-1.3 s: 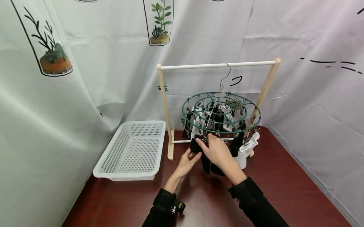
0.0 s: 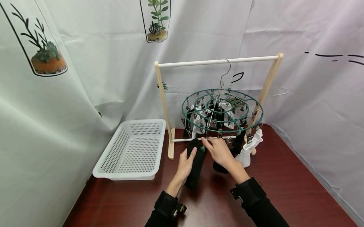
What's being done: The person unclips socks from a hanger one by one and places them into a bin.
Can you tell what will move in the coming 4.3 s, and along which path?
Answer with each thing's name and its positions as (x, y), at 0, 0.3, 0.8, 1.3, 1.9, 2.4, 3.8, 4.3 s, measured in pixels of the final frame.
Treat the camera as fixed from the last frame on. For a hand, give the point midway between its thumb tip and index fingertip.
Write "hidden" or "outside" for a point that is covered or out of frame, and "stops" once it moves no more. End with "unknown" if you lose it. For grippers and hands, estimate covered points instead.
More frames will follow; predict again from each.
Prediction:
black sock: (196, 162) (195, 162) (191, 164) (168, 152) (147, 134) (147, 148) (146, 158) (146, 158)
left hand: (198, 148) (198, 149) (194, 150) (172, 135) (152, 116) (152, 138) (164, 123) (211, 127)
right hand: (208, 144) (209, 144) (211, 142) (210, 143) (211, 143) (213, 144) (209, 144) (228, 144)

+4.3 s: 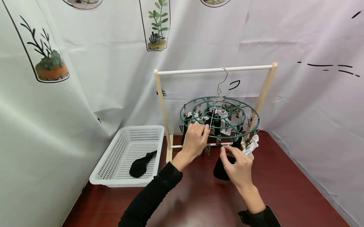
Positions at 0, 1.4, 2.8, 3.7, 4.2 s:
black sock: (221, 170) (221, 170) (209, 168) (200, 170) (198, 170)
left hand: (207, 132) (188, 124) (211, 159) (206, 160) (205, 159)
right hand: (224, 149) (214, 148) (216, 152) stops

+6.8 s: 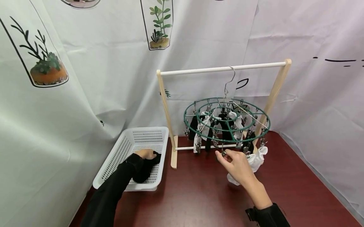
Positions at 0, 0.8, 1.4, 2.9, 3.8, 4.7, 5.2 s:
black sock: (150, 164) (143, 168) stops
white sock: (234, 178) (234, 178) (234, 178) (234, 178) (206, 187) (201, 184) (201, 184)
left hand: (154, 157) (216, 133) (226, 144) (197, 132) (204, 161) (207, 175) (206, 175)
right hand: (226, 160) (224, 154) (250, 159) (213, 157) (218, 160) (221, 160) (221, 161)

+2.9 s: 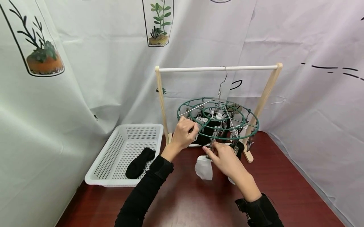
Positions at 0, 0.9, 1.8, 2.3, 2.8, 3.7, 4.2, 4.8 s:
white sock: (204, 168) (208, 178) (200, 177) (201, 177) (186, 174) (140, 143) (136, 161) (139, 159)
left hand: (195, 129) (202, 157) (203, 171) (202, 171) (186, 166) (142, 138) (140, 156) (160, 125)
right hand: (209, 153) (214, 157) (217, 156) (217, 157) (221, 158) stops

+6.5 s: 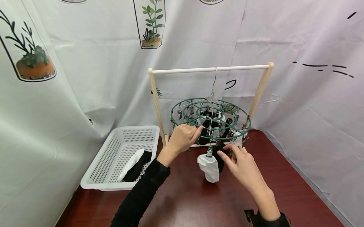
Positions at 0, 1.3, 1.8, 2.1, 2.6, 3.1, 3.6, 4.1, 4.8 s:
white sock: (209, 168) (200, 171) (197, 172) (200, 169) (200, 170) (194, 176) (193, 175) (189, 175) (154, 151)
left hand: (197, 135) (190, 132) (195, 131) (189, 145) (198, 163) (199, 167) (197, 166) (193, 166) (159, 143)
right hand: (222, 152) (206, 156) (206, 157) (207, 157) (208, 156) (208, 156) (208, 156) (210, 156) (212, 156)

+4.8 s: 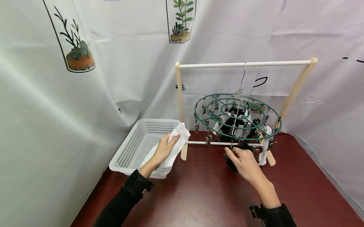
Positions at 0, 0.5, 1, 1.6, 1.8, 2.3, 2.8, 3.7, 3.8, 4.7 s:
white sock: (175, 144) (164, 143) (162, 149) (157, 158) stops
left hand: (180, 137) (162, 144) unknown
right hand: (234, 156) (235, 156) (235, 157) (237, 154) (233, 150) (237, 151) (256, 155) (229, 137) (228, 137) (235, 143)

